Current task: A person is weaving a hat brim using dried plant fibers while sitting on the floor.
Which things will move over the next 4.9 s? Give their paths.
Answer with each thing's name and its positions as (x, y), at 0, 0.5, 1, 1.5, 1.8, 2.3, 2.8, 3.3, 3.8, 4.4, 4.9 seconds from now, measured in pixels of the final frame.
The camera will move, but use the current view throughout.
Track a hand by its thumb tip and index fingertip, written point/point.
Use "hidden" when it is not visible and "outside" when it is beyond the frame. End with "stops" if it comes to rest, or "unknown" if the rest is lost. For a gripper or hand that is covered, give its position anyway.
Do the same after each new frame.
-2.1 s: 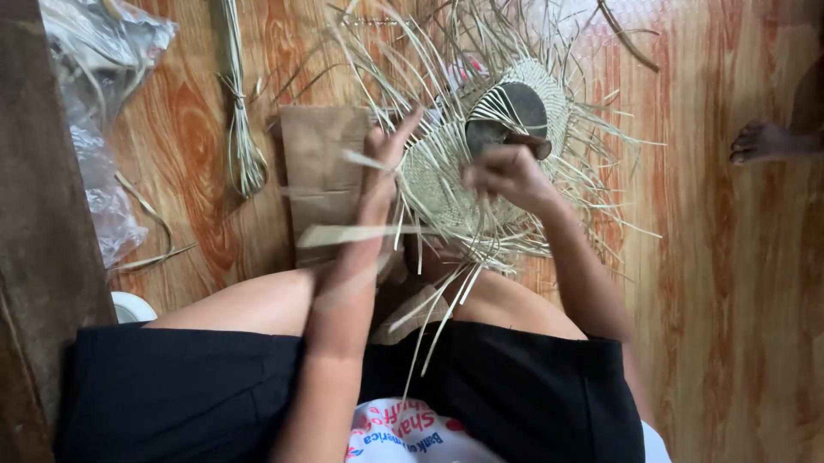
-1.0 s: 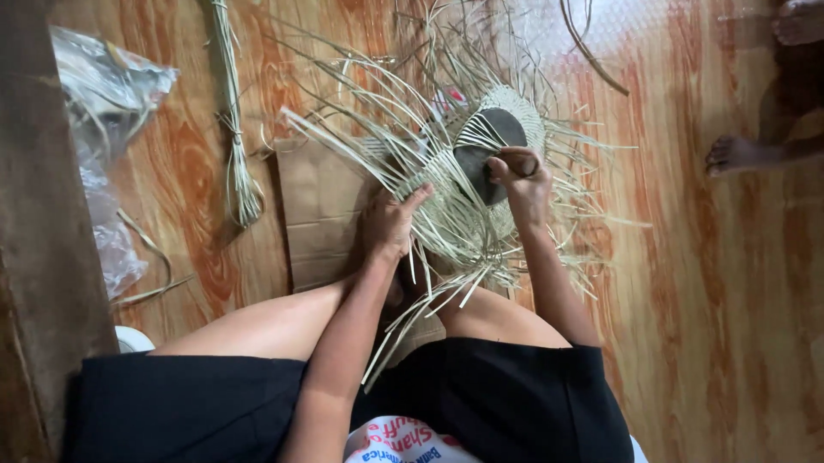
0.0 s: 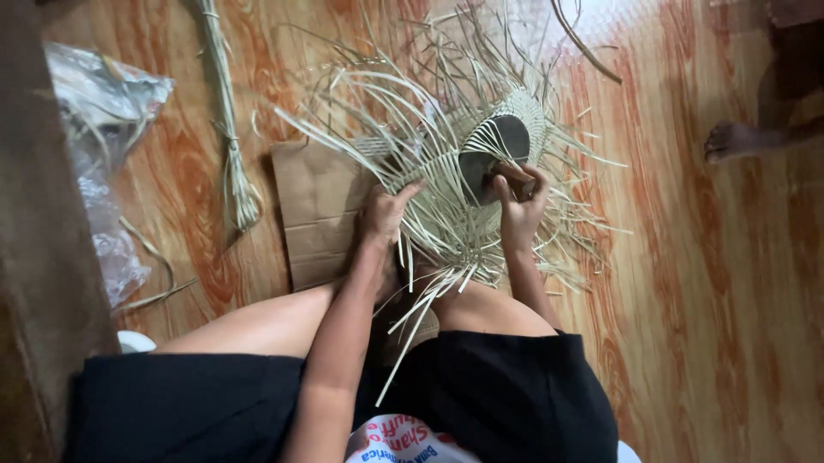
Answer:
partly woven straw hat with loose fibers: (470, 180) (486, 178) (475, 171) (473, 170) (470, 164) (482, 168) (478, 182) (468, 186) stops
left hand: (422, 184)/(408, 182) (438, 196)/(420, 188) (386, 183)/(376, 174) (371, 170)/(366, 160) (388, 172)/(382, 164) (418, 188)/(410, 180) (364, 158)/(357, 164) (342, 195)/(331, 185) (337, 221)/(330, 210) (310, 181)/(298, 169) (299, 180)/(288, 166)
right hand: (498, 178)/(524, 165) (414, 255)/(422, 235) (476, 180)/(501, 161) (492, 162)/(501, 154) (488, 170)/(521, 159) (436, 265)/(439, 265) (565, 288)/(570, 292) (565, 262)/(552, 268) (396, 414)/(362, 337) (347, 342)/(345, 301) (342, 297)/(343, 251)

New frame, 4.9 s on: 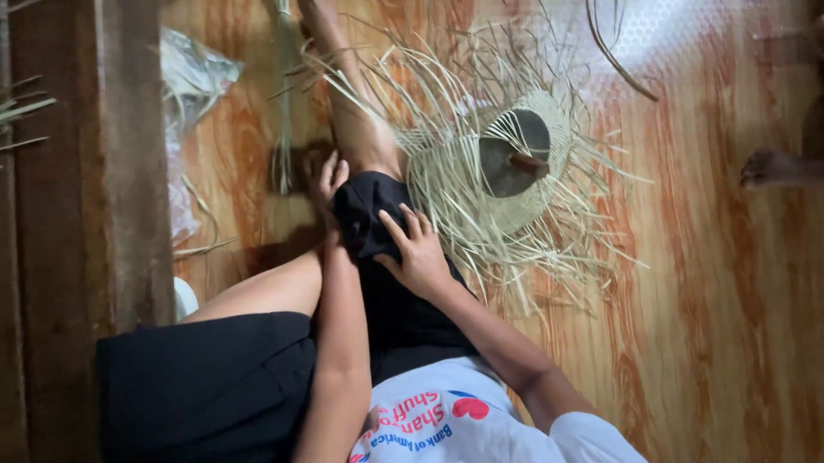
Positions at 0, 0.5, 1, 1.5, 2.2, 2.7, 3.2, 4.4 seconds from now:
partly woven straw hat with loose fibers: (494, 167) (494, 167) (495, 165) (493, 166) (496, 171) (490, 171) (493, 179) (472, 174)
left hand: (345, 158)/(336, 146) (348, 148)/(340, 138) (405, 138)/(390, 133) (433, 149)/(416, 166) (448, 176)/(440, 176) (442, 177)/(431, 171) (422, 185)/(433, 171) (463, 155)/(431, 141)
right hand: (375, 259)/(381, 214) (482, 217)/(480, 200) (517, 166)/(540, 148) (507, 160)/(525, 159) (518, 157)/(526, 153) (509, 163)/(528, 152) (404, 233)/(418, 164) (444, 257)/(451, 185)

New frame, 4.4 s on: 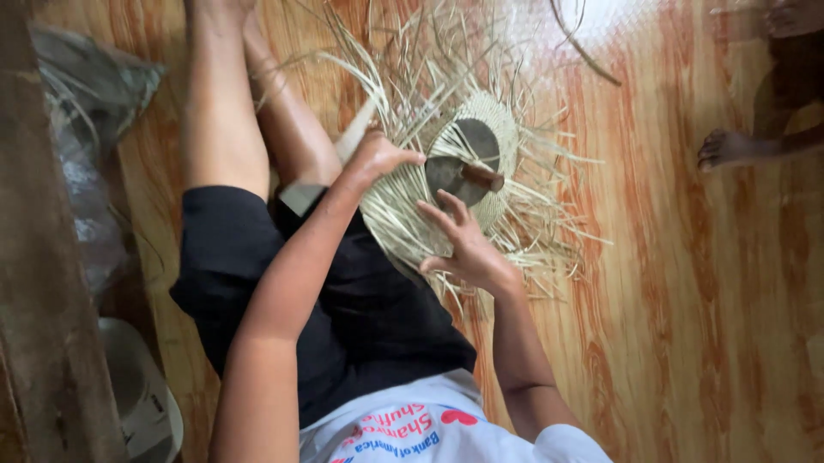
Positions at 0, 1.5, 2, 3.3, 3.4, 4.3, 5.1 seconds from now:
partly woven straw hat with loose fibers: (440, 177) (428, 186) (437, 192) (411, 187) (413, 185) (423, 189) (434, 181)
left hand: (429, 166)/(395, 148) (415, 171)/(398, 161) (328, 199)/(320, 171) (350, 203)/(354, 205) stops
right hand: (416, 278)/(419, 204) (306, 275)/(308, 275) (309, 282)/(304, 277) (348, 198)/(359, 191) (349, 199)/(359, 192) (355, 194)/(365, 189) (437, 197)/(433, 179)

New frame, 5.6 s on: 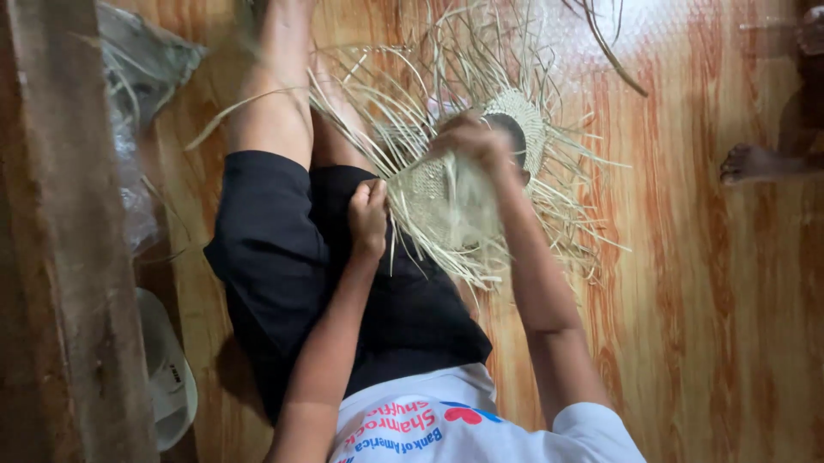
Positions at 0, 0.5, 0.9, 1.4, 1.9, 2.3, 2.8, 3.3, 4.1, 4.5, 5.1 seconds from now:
partly woven straw hat with loose fibers: (466, 174) (477, 169) (483, 173) (489, 174) (492, 174) (489, 174) (472, 172) (455, 172) (461, 174) (466, 174) (447, 169)
left hand: (383, 185)/(387, 188) (393, 173)/(397, 176) (390, 192)/(394, 174) (399, 179)/(398, 173) (405, 186)/(401, 179) (397, 180)/(400, 182) (393, 179)/(394, 176) (389, 177)/(388, 181) (395, 181)/(392, 178) (399, 173)/(399, 178) (389, 182)/(389, 195)
right hand: (442, 155)/(440, 149) (432, 168)/(437, 157) (419, 188)/(403, 164) (401, 182)/(409, 176) (409, 182)/(409, 180) (403, 180)/(407, 186) (396, 181)/(395, 163) (384, 200)/(383, 196) (402, 185)/(404, 170) (394, 198)/(386, 188) (365, 151)/(384, 146)

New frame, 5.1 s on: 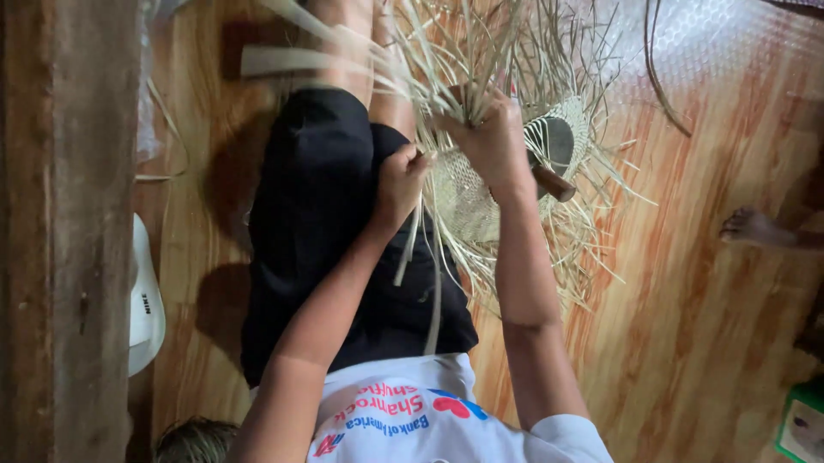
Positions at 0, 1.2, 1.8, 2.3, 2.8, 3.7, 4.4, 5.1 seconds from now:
partly woven straw hat with loose fibers: (505, 170) (526, 192) (534, 185) (525, 195) (526, 181) (509, 175) stops
left hand: (433, 159)/(427, 172) (450, 167)/(449, 164) (451, 159)/(450, 168) (451, 158)/(448, 163) (451, 163)/(432, 171) (401, 150)/(425, 145) (447, 160)/(442, 160) (443, 158)/(435, 162)
right hand: (433, 123)/(456, 125) (457, 149)/(482, 151) (477, 199)/(468, 168) (477, 171)/(483, 155) (462, 191)/(463, 180) (445, 160)/(446, 156) (448, 180)/(447, 176) (457, 148)/(467, 149)

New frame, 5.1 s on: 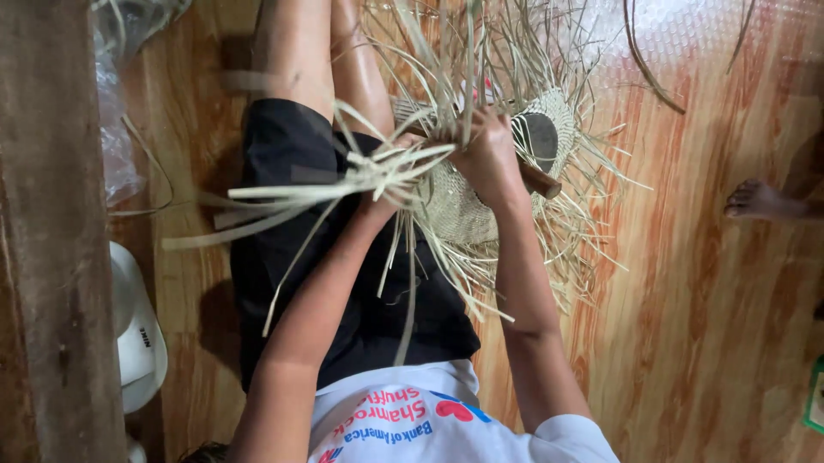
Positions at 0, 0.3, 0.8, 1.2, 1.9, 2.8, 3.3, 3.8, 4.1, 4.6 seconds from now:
left hand: (428, 152)/(421, 157) (433, 156)/(425, 157) (429, 152)/(426, 156) (448, 150)/(444, 151) (452, 153)/(450, 151) (432, 147)/(429, 148) (442, 151)/(429, 159) (428, 162)/(426, 159) (435, 155)/(435, 148) (443, 156)/(432, 153)
right hand: (437, 140)/(447, 140) (441, 170)/(446, 176) (439, 115)/(444, 111) (456, 154)/(457, 144) (461, 157)/(465, 154) (448, 182)/(449, 175) (442, 186)/(442, 179) (459, 164)/(461, 162) (448, 172)/(446, 168) (437, 184)/(441, 174)

